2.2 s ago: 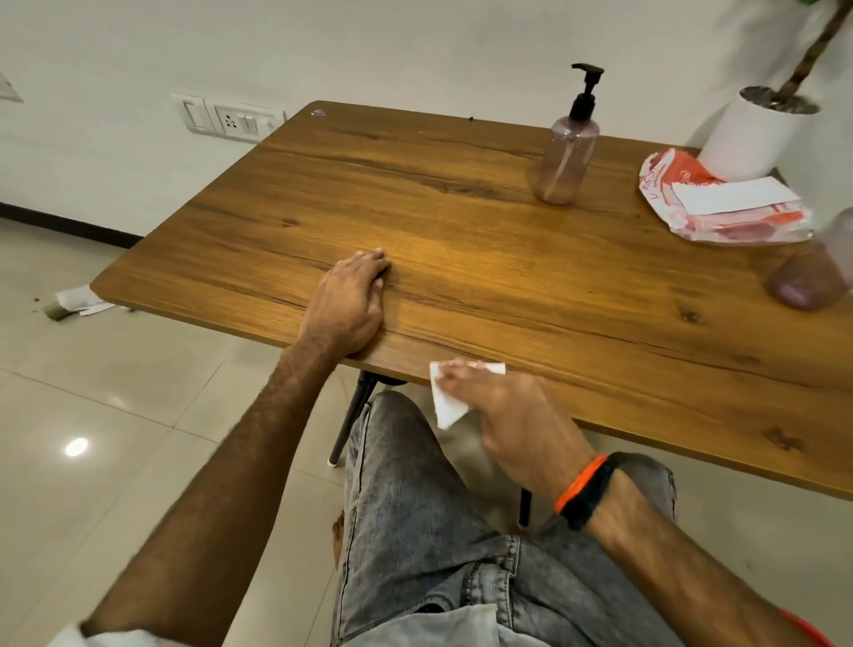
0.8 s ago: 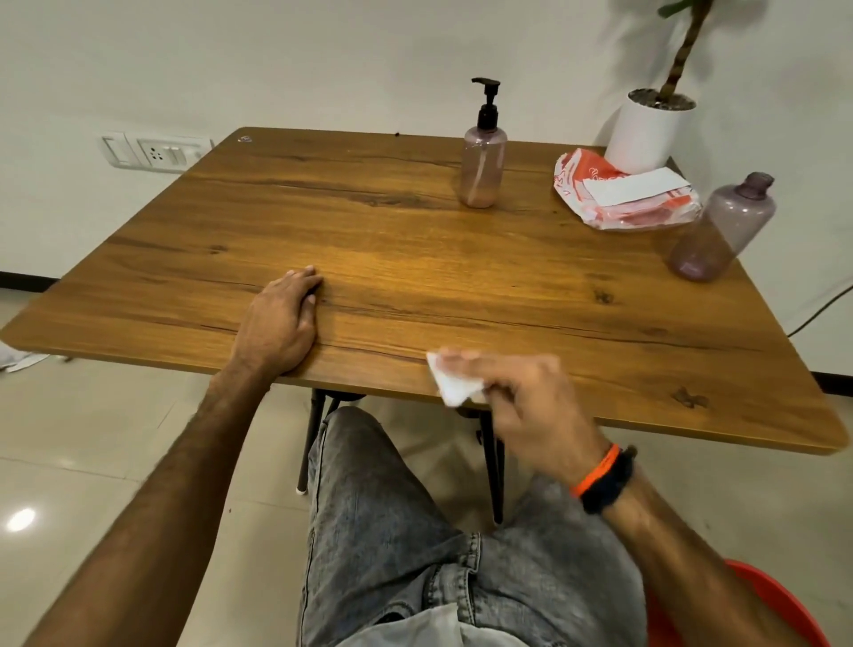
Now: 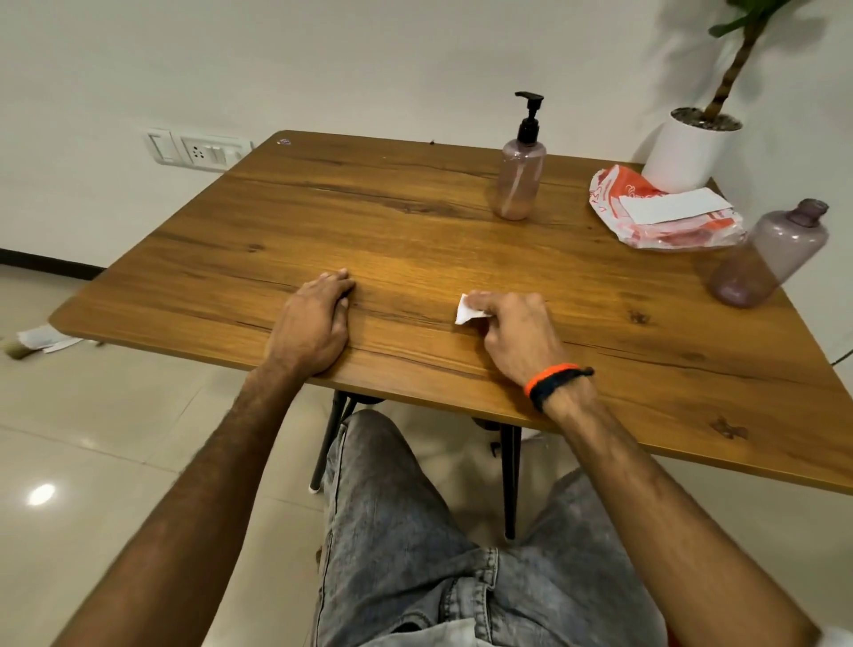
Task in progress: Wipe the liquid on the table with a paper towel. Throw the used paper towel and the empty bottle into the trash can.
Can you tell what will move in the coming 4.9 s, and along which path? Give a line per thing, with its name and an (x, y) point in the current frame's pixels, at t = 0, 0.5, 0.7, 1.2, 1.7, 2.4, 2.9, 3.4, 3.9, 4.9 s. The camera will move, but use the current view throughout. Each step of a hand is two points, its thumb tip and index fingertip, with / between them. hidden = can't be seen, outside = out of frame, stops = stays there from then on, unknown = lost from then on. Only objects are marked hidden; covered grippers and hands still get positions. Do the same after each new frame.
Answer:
folded white paper towel: (469, 310) (405, 325) (391, 321) (392, 355) (442, 310) (565, 315) (844, 385) outside outside outside
left hand: (344, 303)/(352, 281) (343, 300)/(350, 279) (342, 300)/(349, 278) (342, 303)/(347, 280) (339, 303)/(346, 280) (546, 313)/(544, 302) (808, 394)/(811, 378) outside outside outside
right hand: (500, 319)/(467, 293) (441, 330)/(397, 310) (417, 321)/(383, 302) (410, 355)/(369, 334) (445, 308)/(448, 296) (595, 308)/(582, 301) (840, 394)/outside outside outside outside

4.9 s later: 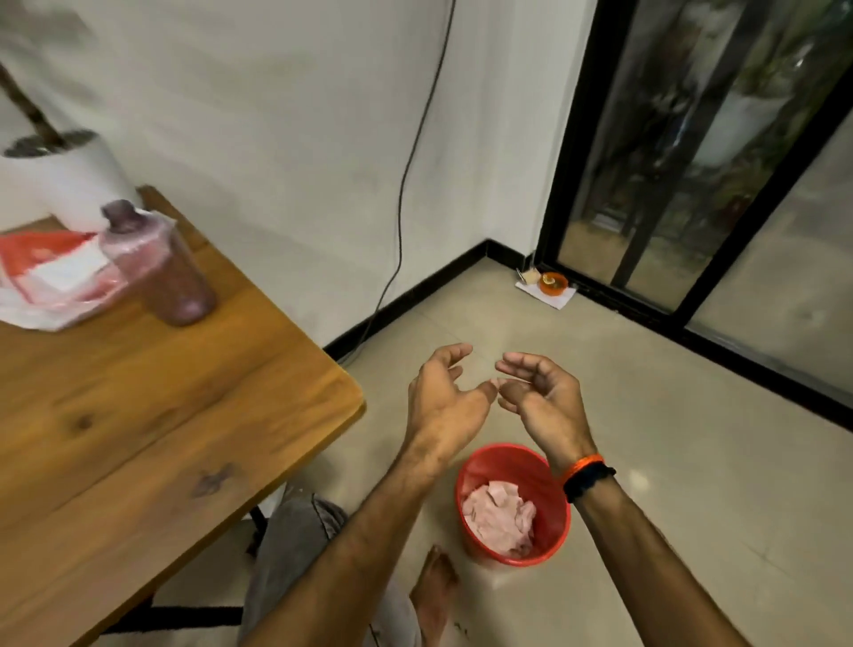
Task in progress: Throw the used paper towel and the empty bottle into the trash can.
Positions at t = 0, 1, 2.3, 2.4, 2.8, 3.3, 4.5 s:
empty purple bottle without cap: (159, 265) (147, 263) (516, 455) (512, 478) (510, 498) (510, 498) hidden
left hand: (498, 378)/(470, 343) (113, 290)/(66, 266) (522, 482)/(511, 448) (521, 503)/(512, 469) (503, 497)/(490, 466) (512, 483)/(493, 458) outside
right hand: (502, 386)/(504, 361) (156, 274)/(178, 228) (526, 473)/(534, 443) (524, 502)/(528, 466) (530, 507)/(539, 480) (533, 481)/(541, 457) outside

